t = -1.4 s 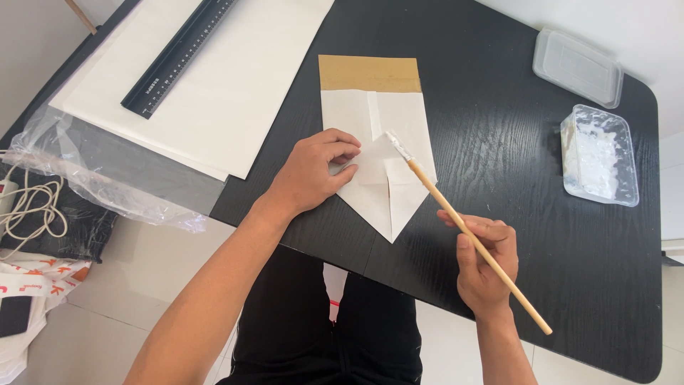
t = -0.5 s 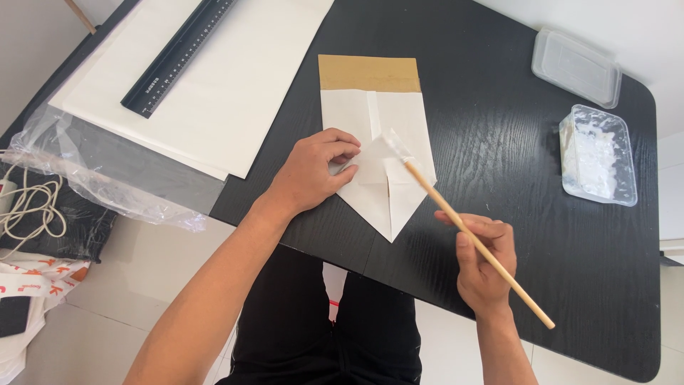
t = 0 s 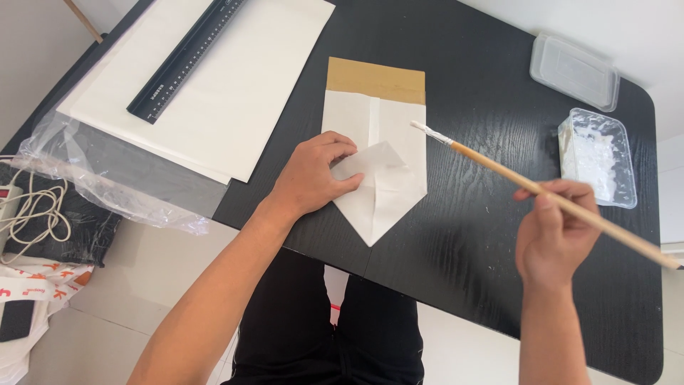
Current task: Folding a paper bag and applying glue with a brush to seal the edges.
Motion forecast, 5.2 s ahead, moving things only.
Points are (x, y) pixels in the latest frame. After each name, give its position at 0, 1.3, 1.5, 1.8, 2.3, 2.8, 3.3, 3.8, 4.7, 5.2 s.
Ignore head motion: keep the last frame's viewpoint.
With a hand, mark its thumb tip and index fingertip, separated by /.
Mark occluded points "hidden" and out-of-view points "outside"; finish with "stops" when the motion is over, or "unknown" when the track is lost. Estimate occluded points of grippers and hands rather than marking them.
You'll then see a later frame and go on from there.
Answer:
wooden-handled glue brush: (540, 191) (540, 132) (534, 135) (532, 135) (535, 136) (539, 137) stops
left hand: (360, 176)/(358, 156) (354, 165)/(361, 147) stops
right hand: (544, 192)/(549, 191) (522, 132)/(511, 130) (514, 133)/(503, 131) (511, 133)/(500, 129) (508, 134)/(497, 132) (508, 134)/(499, 135) (508, 135)/(499, 138) (510, 138)/(499, 137) (506, 139)/(496, 140) (521, 129)/(510, 135)

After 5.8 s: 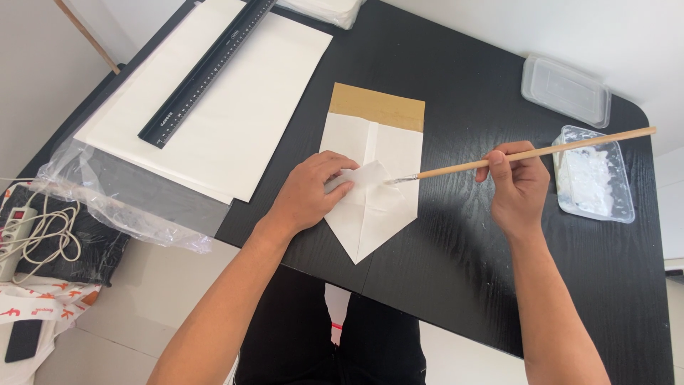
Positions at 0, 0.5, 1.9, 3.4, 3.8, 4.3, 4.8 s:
wooden-handled glue brush: (520, 156) (520, 158) (638, 250) outside (617, 229) (510, 243) (476, 244)
right hand: (494, 148)/(485, 155) (495, 149)/(485, 154) (624, 262)/(649, 249) outside (639, 245)/(627, 230) (530, 257)/(525, 245) (491, 251)/(479, 241)

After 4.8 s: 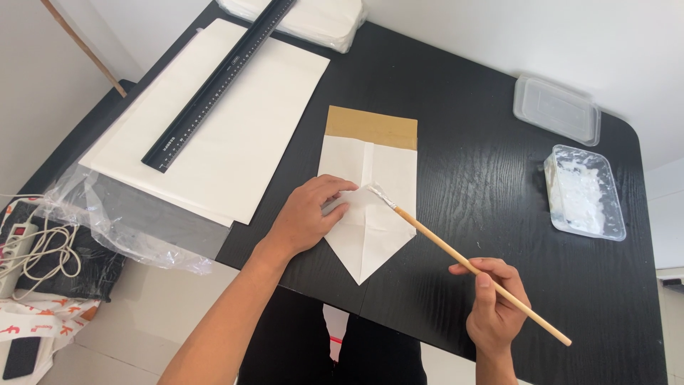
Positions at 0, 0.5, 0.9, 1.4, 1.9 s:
wooden-handled glue brush: (470, 266) (470, 265) (463, 268) (462, 270) (621, 268)
right hand: (484, 273)/(474, 263) (483, 274)/(476, 264) (469, 277)/(464, 266) (467, 278)/(464, 269) (631, 282)/(626, 268)

